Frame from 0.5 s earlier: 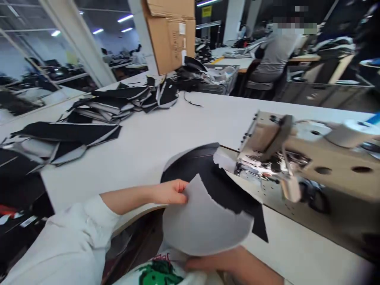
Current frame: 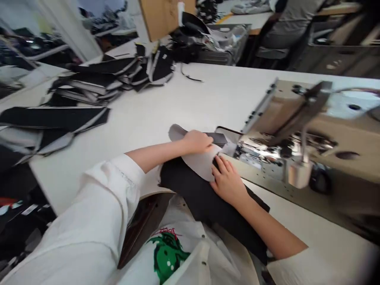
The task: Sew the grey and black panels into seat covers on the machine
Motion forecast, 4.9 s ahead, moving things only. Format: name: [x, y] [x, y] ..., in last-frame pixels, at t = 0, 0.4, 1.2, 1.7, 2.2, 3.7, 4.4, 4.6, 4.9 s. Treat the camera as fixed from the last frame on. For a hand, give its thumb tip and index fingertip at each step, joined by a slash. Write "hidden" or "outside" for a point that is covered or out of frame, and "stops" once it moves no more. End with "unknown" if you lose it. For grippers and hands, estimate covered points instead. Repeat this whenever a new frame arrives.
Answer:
small grey curved panel: [198, 157] [213, 156] [215, 155] [215, 152] [215, 153] [228, 121] [231, 120] [231, 122] [234, 123]
large plain black panel: [205, 202] [229, 206] [229, 211] [229, 208] [227, 211] [234, 188] [229, 177] [227, 176] [223, 174]
left hand: [213, 147]/[205, 147] [226, 147]/[225, 146] [219, 175]/[235, 165] [223, 172]/[238, 163] [220, 173]/[235, 166] [232, 157]/[236, 159] [232, 153]/[236, 158] stops
right hand: [212, 177]/[212, 167] [230, 192]/[225, 181] [236, 192]/[234, 185] [239, 190]/[237, 181] [242, 191]/[240, 191] [248, 178]/[237, 169] [248, 177]/[236, 167] [244, 177]/[233, 166] [239, 176]/[231, 165]

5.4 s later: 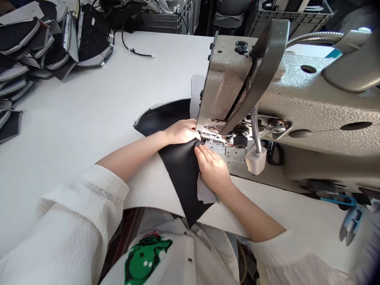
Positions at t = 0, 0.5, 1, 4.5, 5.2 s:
small grey curved panel: [195, 99] [196, 99] [193, 102] [166, 131] [147, 159]
large plain black panel: [180, 164] [181, 163] [181, 164] [155, 206] [185, 227]
white striped fabric strip: hidden hidden hidden [198, 210] [195, 163]
left hand: [198, 135]/[199, 138] [197, 136]/[199, 140] [188, 124]/[193, 124] [193, 170]/[199, 164] [168, 209]/[186, 179]
right hand: [204, 160]/[196, 149] [205, 161]/[196, 149] [206, 163]/[196, 148] [204, 241]/[193, 228] [202, 166]/[194, 155]

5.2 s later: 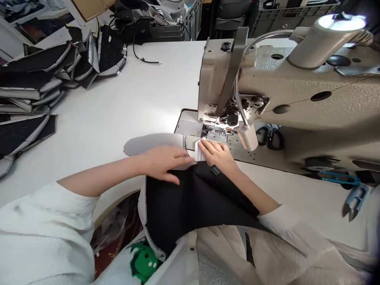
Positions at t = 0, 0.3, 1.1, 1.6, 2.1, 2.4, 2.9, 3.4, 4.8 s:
small grey curved panel: [159, 144] [152, 136] [172, 137] [171, 138] [174, 133] [178, 127] [181, 129] [182, 126] [190, 118]
large plain black panel: [193, 202] [184, 178] [195, 201] [198, 200] [201, 192] [206, 186] [204, 186] [206, 183] [200, 166]
white striped fabric strip: [200, 150] [195, 143] [202, 146] [201, 145] [202, 141] [207, 143] [207, 143] [207, 142] hidden
left hand: [177, 185]/[192, 162] [169, 151]/[175, 140] [192, 156]/[196, 144] [194, 157]/[197, 144] [196, 152]/[200, 139] [201, 144]/[205, 133] [195, 154]/[202, 145] [198, 150]/[203, 143] [197, 136]/[201, 138]
right hand: [206, 153]/[199, 143] [201, 153]/[196, 143] [208, 153]/[200, 142] [209, 155]/[198, 147] [210, 153]/[200, 145] [212, 149]/[205, 139] [213, 148]/[206, 139] [211, 147]/[204, 139] [210, 143]/[205, 138]

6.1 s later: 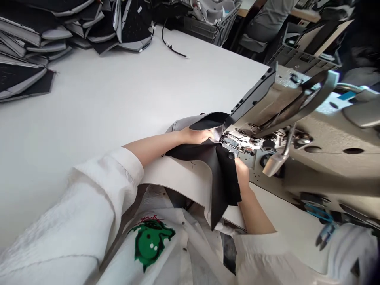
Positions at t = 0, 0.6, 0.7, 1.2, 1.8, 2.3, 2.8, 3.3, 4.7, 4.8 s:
small grey curved panel: [211, 122] [198, 154] [192, 145] [192, 139] [194, 147] [195, 148] [182, 149] [77, 127] [133, 141] [133, 141]
large plain black panel: [211, 162] [173, 202] [174, 205] [179, 208] [176, 193] [181, 196] [186, 190] [159, 143] [174, 161] [174, 161]
white striped fabric strip: hidden [219, 196] [227, 198] [214, 203] [212, 174] [216, 170] hidden hidden hidden hidden
black-handled scissors: [268, 162] [268, 162] [268, 162] [266, 178] [231, 189] [252, 188] hidden hidden hidden hidden
left hand: [209, 136]/[213, 142] [180, 166]/[190, 159] [184, 169]/[188, 162] [204, 172]/[202, 169] [212, 161]/[209, 162] [213, 158]/[211, 157] [188, 170]/[197, 166] [154, 125]/[147, 126] unknown
right hand: [227, 164]/[223, 166] [219, 181]/[218, 175] [235, 177]/[234, 167] [267, 185]/[269, 181] [224, 186]/[223, 173] [248, 186]/[249, 178] [207, 188]/[198, 175] [174, 163]/[161, 151] [169, 141]/[169, 128] [169, 141]/[169, 128]

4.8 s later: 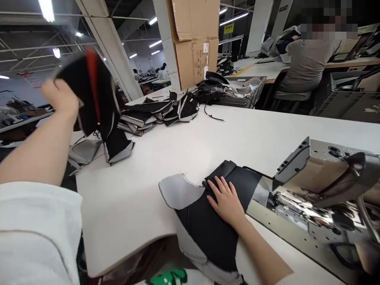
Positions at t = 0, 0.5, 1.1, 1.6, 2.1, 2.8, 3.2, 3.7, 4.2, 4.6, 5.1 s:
large plain black panel: [217, 222] outside outside outside outside outside outside outside outside [236, 277] [242, 272]
black panel with squiggle stitching: hidden [207, 211] [203, 207] [211, 204] [215, 209] [217, 209] [216, 213] [211, 211] [224, 204] [229, 194] [226, 190]
right hand: [210, 195]/[210, 181] [219, 215]/[209, 208] outside/[225, 266] [235, 276]/[228, 259] outside/[236, 270] outside/[242, 269] outside/[241, 274] outside/[239, 283] outside/[244, 271] [261, 261]/[248, 251] [266, 263]/[251, 245]

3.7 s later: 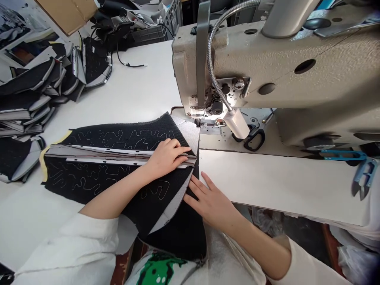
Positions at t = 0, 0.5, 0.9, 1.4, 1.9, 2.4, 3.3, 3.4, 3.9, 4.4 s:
large plain black panel: [184, 236] [178, 213] [181, 191] [185, 184] [184, 182] [188, 174] [190, 172] stops
black panel with squiggle stitching: [123, 161] [129, 149] [132, 138] [131, 137] [127, 137] stops
left hand: [186, 157]/[190, 149] [191, 141]/[196, 141] [191, 130]/[197, 130] [192, 132]/[198, 130] [191, 134]/[197, 130] [193, 138]/[199, 130] [194, 136]/[199, 132] [193, 136]/[198, 133] [192, 139]/[195, 131] [195, 137]/[194, 129]
right hand: [195, 203]/[181, 193] [192, 189]/[184, 183] [194, 169]/[187, 169] [198, 168]/[187, 164] [200, 165]/[188, 164] [210, 141]/[202, 136] [210, 136]/[202, 132] [209, 136]/[201, 131] [204, 137]/[198, 130] [203, 137]/[198, 129]

